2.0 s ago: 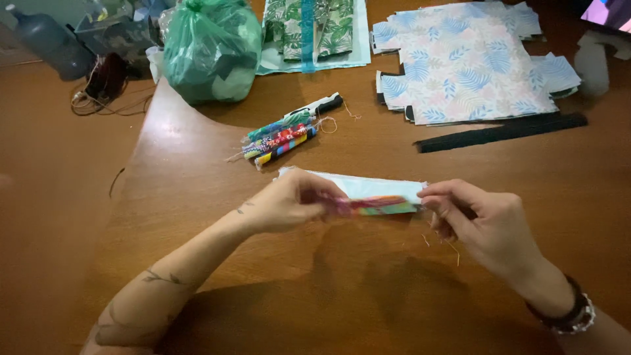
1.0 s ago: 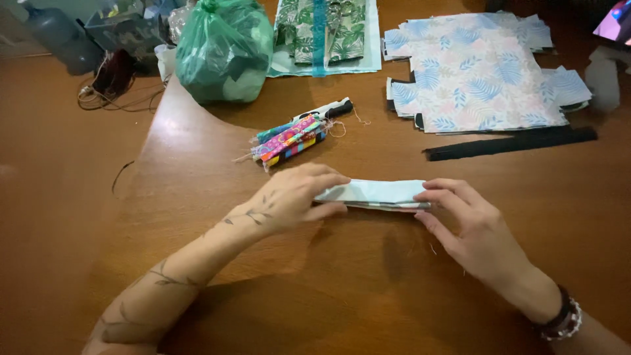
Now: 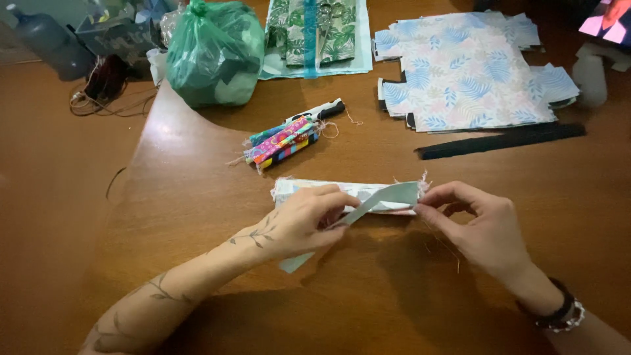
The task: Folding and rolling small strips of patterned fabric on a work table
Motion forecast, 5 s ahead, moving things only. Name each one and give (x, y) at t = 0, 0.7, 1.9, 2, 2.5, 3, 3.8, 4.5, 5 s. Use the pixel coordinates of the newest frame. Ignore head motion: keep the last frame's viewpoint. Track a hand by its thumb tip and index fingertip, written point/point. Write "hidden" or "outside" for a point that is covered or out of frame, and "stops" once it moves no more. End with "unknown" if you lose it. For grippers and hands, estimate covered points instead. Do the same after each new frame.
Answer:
light blue fabric strip: (353, 215) (367, 229) (352, 267) (347, 272) (362, 251) (394, 211) (362, 278) (358, 287) (384, 287)
left hand: (341, 228)/(359, 211) (332, 239)/(360, 232) (383, 265)/(378, 273) (379, 270)/(380, 275) (379, 264)/(383, 255) (365, 236)/(367, 232) (363, 284)/(391, 241) (380, 243)/(388, 226) (374, 232)/(394, 215)
right hand: (418, 209)/(422, 207) (411, 231)/(403, 210) (402, 271)/(392, 265) (401, 275)/(391, 264) (419, 234)/(414, 221) (457, 189)/(459, 185) (420, 232)/(403, 221) (389, 247)/(400, 220) (393, 233)/(394, 224)

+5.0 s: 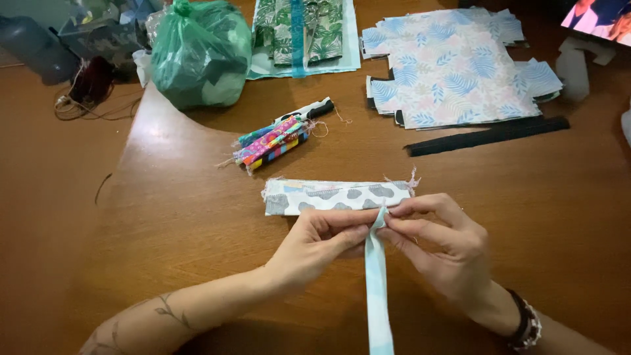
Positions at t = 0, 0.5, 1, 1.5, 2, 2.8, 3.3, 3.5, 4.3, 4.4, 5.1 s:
light blue fabric strip: (377, 286) (371, 299) (347, 312) (393, 311) (381, 318) (398, 320) (375, 318) (360, 310) (351, 316) (352, 313) (362, 335)
left hand: (366, 232)/(385, 214) (375, 251)/(381, 234) (355, 236)/(362, 240) (362, 259)/(351, 251) (361, 263)/(363, 263) (361, 270)/(362, 276) (360, 259)/(361, 239) (353, 250)/(363, 245) (359, 250)/(371, 245) (357, 257)/(366, 247) (370, 294)/(362, 283)
right hand: (384, 231)/(385, 223) (388, 248)/(391, 241) (369, 250)/(371, 242) (371, 249)/(367, 247) (372, 260)/(372, 267) (375, 268)/(371, 273) (378, 261)/(378, 265) (372, 278)/(368, 255) (367, 270)/(367, 268) (374, 264)/(370, 263) (368, 292)/(370, 287)

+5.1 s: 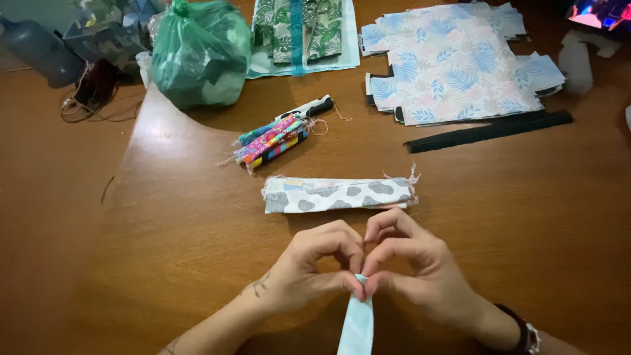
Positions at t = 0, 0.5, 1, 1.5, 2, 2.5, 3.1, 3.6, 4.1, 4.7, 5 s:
light blue fabric strip: (357, 327) (444, 308) (395, 334) (379, 331) (358, 313) (277, 221) (300, 226) (358, 237) (335, 247) (318, 260) (337, 282)
left hand: (364, 287)/(357, 276) (364, 257)/(368, 254) (357, 301)/(355, 294) (357, 262)/(360, 273) (358, 248)/(377, 253) (364, 249)/(347, 225) (373, 241)/(371, 243) (379, 241)/(371, 235) (362, 286)/(334, 271) (376, 258)/(398, 243) (379, 232)/(398, 227)
right hand: (363, 285)/(365, 280) (383, 239)/(376, 250) (370, 280)/(365, 291) (364, 299)/(373, 279) (368, 254)/(370, 247) (379, 284)/(355, 232) (345, 299)/(355, 298) (381, 239)/(382, 238) (374, 258)/(375, 241) (390, 247)/(394, 239) (392, 246)/(398, 244)

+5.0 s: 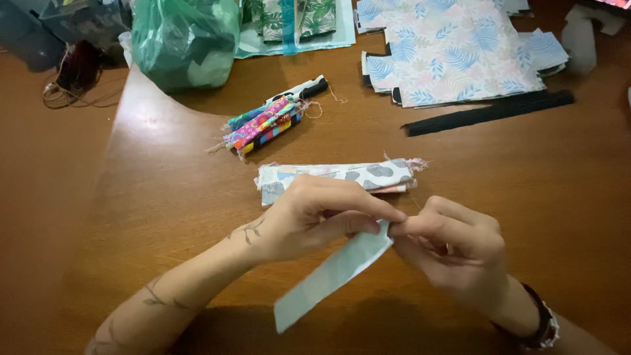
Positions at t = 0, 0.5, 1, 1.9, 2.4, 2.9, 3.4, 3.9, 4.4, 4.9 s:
light blue fabric strip: (332, 276) (360, 302) (419, 329) (429, 280) (421, 264) (393, 230) (419, 267) (407, 255) (346, 248) (262, 213)
left hand: (377, 223)/(397, 217) (360, 203)/(361, 213) (384, 308)/(392, 293) (380, 232)/(387, 229) (383, 240)/(372, 223) (380, 226)/(378, 224) (380, 229)/(367, 220) (380, 230)/(373, 209) (384, 213)/(342, 219) (378, 211)/(340, 229)
right hand: (390, 237)/(396, 235) (392, 271)/(399, 278) (403, 282)/(405, 285) (396, 263)/(395, 257) (393, 247)/(395, 246) (399, 237)/(394, 236) (389, 242)/(390, 237) (388, 235)/(393, 226) (382, 250)/(400, 224) (359, 325)/(342, 235)

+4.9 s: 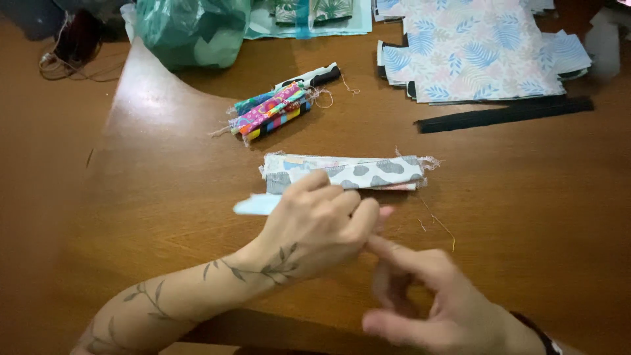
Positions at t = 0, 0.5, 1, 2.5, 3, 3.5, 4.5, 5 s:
light blue fabric strip: (271, 204) (295, 219) (368, 205) (296, 189) (317, 221) (288, 180) (323, 210) (360, 206)
gray and white cow-print fabric strip: (344, 176) (344, 176) (364, 171) (338, 183) stops
left hand: (393, 209)/(352, 225) (374, 240)/(370, 251) (368, 233)/(354, 194) (383, 206)/(352, 233) (403, 251)/(389, 266) (357, 199)/(344, 213) (414, 243)/(406, 244) (352, 188)/(351, 202)
right hand: (366, 325)/(353, 231) (356, 306)/(370, 301) (401, 236)/(396, 222) (387, 342)/(341, 236) (357, 328)/(385, 318) (395, 305)/(344, 222) (369, 310)/(390, 311) (400, 253)/(351, 212)

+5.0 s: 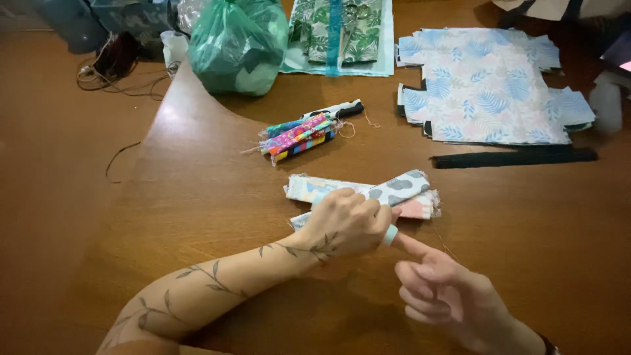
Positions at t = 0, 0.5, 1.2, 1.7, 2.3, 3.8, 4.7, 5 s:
light blue fabric strip: (380, 229) (331, 220) (407, 210) (413, 238) (423, 244) (433, 239) (422, 215) (421, 218)
left hand: (371, 212)/(369, 226) (414, 237)/(379, 258) (368, 197)/(360, 200) (392, 238)/(388, 236) (398, 238)/(401, 231) (409, 238)/(401, 235) (396, 209)/(385, 211) (395, 210)/(376, 210)
right hand: (418, 273)/(371, 234) (406, 327)/(364, 272) (422, 241)/(456, 264) (404, 268)/(417, 240) (416, 256)/(420, 242) (420, 251)/(421, 235) (456, 219)/(459, 212) (459, 221)/(462, 213)

